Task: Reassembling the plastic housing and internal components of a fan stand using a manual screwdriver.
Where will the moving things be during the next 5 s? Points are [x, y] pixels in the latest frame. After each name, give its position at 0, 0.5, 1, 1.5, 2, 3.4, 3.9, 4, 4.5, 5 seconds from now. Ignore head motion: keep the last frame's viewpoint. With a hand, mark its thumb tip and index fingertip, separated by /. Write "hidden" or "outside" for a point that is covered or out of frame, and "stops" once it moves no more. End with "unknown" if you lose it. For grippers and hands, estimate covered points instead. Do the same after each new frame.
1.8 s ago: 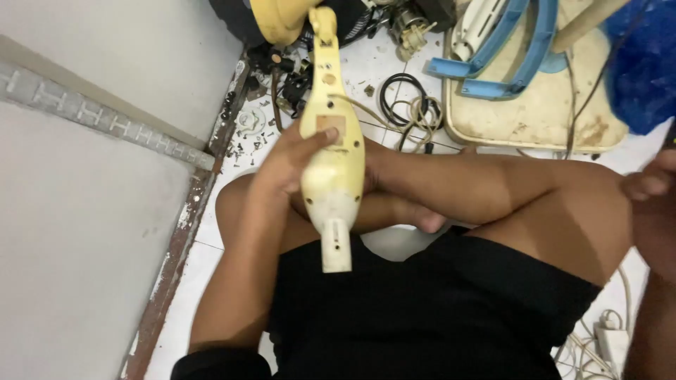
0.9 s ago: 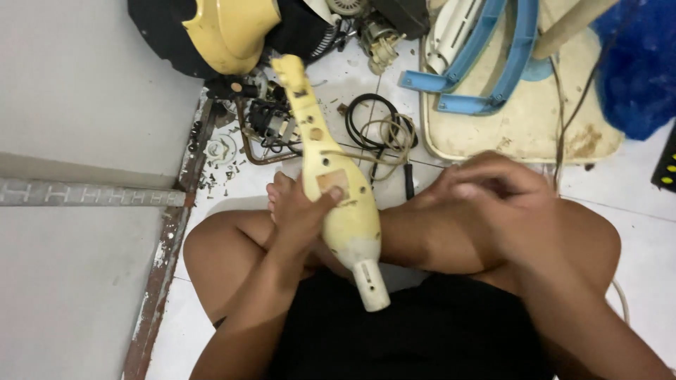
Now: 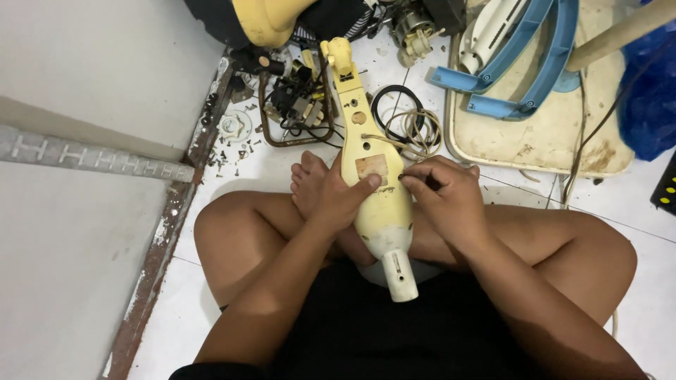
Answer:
black-handled screwdriver: [397, 148] [397, 148] [397, 148] [397, 148] hidden [461, 225] stops
left hand: [386, 177]/[370, 158] [381, 176]/[367, 159] [379, 178]/[367, 157] [378, 177]/[350, 146] [374, 179]/[352, 151] [384, 180]/[369, 156] [379, 182]/[368, 148] stops
right hand: [403, 181]/[402, 174] [401, 181]/[403, 171] [403, 186]/[406, 179] [432, 169]/[429, 167] [424, 184]/[427, 181] [462, 245]/[461, 231] [466, 254]/[457, 221] [460, 251]/[454, 224] [458, 249]/[461, 226] [461, 247]/[464, 223]

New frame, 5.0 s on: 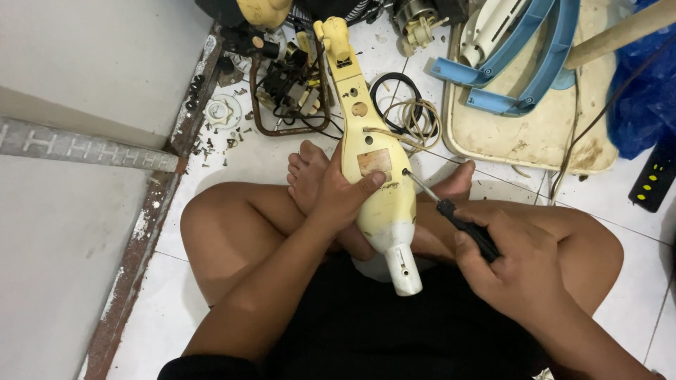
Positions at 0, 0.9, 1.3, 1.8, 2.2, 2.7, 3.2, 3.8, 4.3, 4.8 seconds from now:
black-handled screwdriver: [459, 220] [453, 215] [450, 214] [441, 212] [449, 204] [455, 207] [453, 206] [453, 206] [440, 216] [427, 224]
right hand: [463, 241]/[467, 216] [457, 234]/[462, 213] [452, 230]/[449, 206] [443, 219]/[444, 200] [450, 217]/[453, 195] [459, 218]/[463, 199] [460, 217]/[459, 199] [457, 218]/[459, 199] [433, 237]/[432, 209] [417, 243]/[419, 221]

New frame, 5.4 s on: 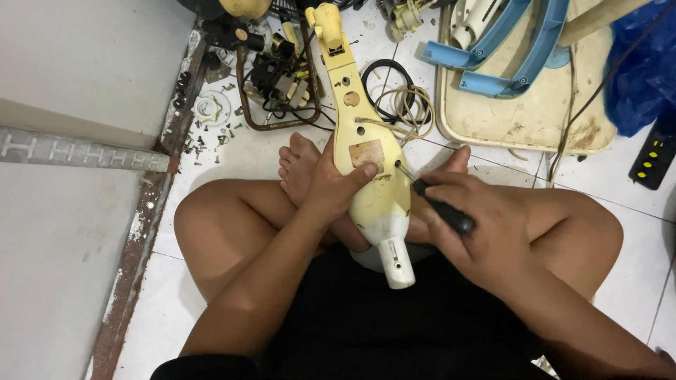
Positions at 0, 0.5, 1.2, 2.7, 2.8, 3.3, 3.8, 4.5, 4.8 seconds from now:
yellow plastic fan stand housing: [367, 154] [368, 153] [366, 152] [362, 152] [364, 152] [399, 126] [406, 136] [428, 140] [365, 150]
black-handled screwdriver: [433, 198] [449, 189] [461, 185] [444, 222] [462, 207] [438, 176] [446, 152] [458, 160] [462, 189]
left hand: [382, 166]/[364, 137] [372, 167]/[361, 133] [371, 165]/[358, 132] [370, 161]/[342, 132] [374, 164]/[347, 136] [443, 199]/[373, 122] [446, 210]/[380, 135] [429, 210]/[420, 133] [365, 177]/[333, 117]
right hand: [420, 211]/[424, 191] [445, 206]/[453, 179] [463, 199]/[472, 175] [432, 226]/[428, 222] [443, 212]/[437, 199] [436, 134]/[470, 134] [431, 146]/[465, 134] [433, 179]/[443, 144] [443, 194]/[449, 179]

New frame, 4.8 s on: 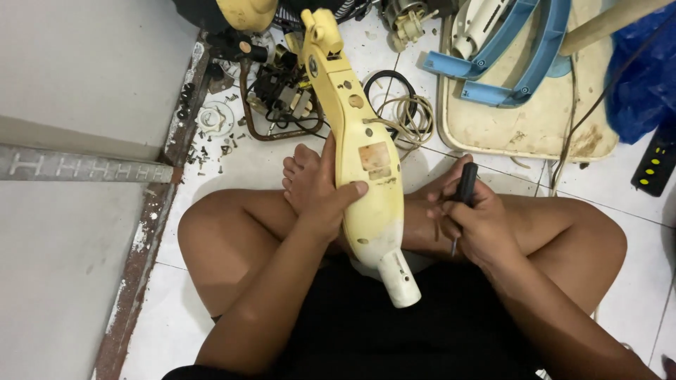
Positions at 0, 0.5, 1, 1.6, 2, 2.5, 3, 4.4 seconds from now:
yellow plastic fan stand housing: [367, 164] [372, 170] [372, 170] [371, 170] [374, 174] [376, 175] [372, 177] [380, 175]
black-handled screwdriver: [463, 201] [461, 217] [466, 211] [452, 214] [456, 216] [456, 209] [436, 223] [434, 184]
small dark screw: [436, 230] hidden hidden hidden hidden [431, 210] [417, 211] [408, 186]
left hand: [367, 191]/[334, 131] [365, 190]/[340, 138] [356, 189]/[342, 137] [357, 189]/[344, 136] [368, 187]/[351, 137] [371, 184]/[359, 142] [362, 184]/[348, 147] [381, 180]/[364, 139]
right hand: [444, 206]/[450, 191] [457, 227]/[458, 216] [446, 221]/[450, 209] [436, 223]/[438, 218] [436, 223]/[438, 220] [433, 220]/[434, 214] [418, 221]/[417, 208] [414, 192]/[417, 186]

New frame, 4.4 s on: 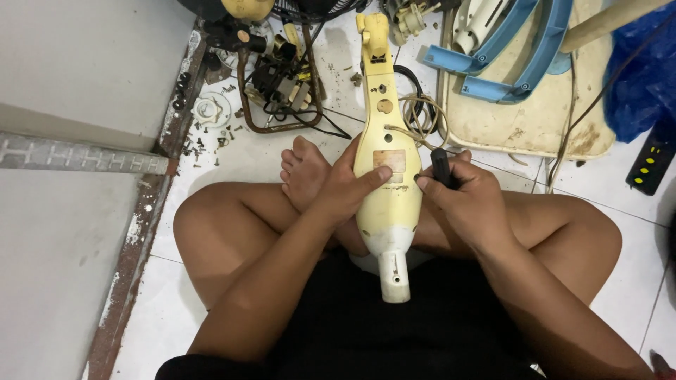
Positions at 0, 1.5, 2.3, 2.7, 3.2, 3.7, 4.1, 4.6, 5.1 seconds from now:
black-handled screwdriver: [444, 176] [505, 193] [489, 211] [485, 212] [464, 208] [458, 200] [456, 196] stops
right hand: [422, 184]/[425, 178] [483, 201]/[516, 185] [467, 214]/[498, 205] [457, 213]/[484, 204] [462, 217]/[494, 206] [465, 212]/[475, 178] [461, 215]/[470, 173] [451, 213]/[465, 170] [452, 218]/[460, 172]

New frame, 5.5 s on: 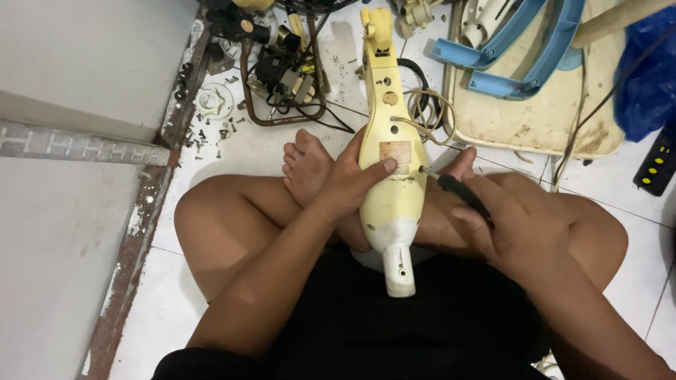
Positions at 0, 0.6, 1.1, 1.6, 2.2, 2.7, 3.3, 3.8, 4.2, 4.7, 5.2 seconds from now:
yellow plastic fan stand housing: [393, 158] [393, 159] [393, 158] [393, 159] [386, 159] [387, 159] [387, 160] [389, 162] [387, 165] [389, 168] [381, 172]
black-handled screwdriver: [459, 191] [457, 190] [452, 190] [447, 187] [442, 194] [449, 191] [467, 189] [483, 187] [495, 186] [429, 183] [421, 187]
left hand: [390, 166]/[380, 127] [389, 165]/[382, 127] [390, 165]/[380, 127] [389, 166]/[380, 128] [386, 167]/[366, 123] [386, 164]/[371, 125] [388, 162]/[372, 123] [391, 164]/[377, 124] [381, 170]/[377, 129] [385, 171]/[375, 130] [250, 108]/[251, 94]
right hand: [460, 208]/[469, 176] [464, 202]/[463, 171] [456, 203]/[461, 172] [453, 207]/[456, 179] [438, 206]/[450, 191] [430, 193]/[435, 182] unknown

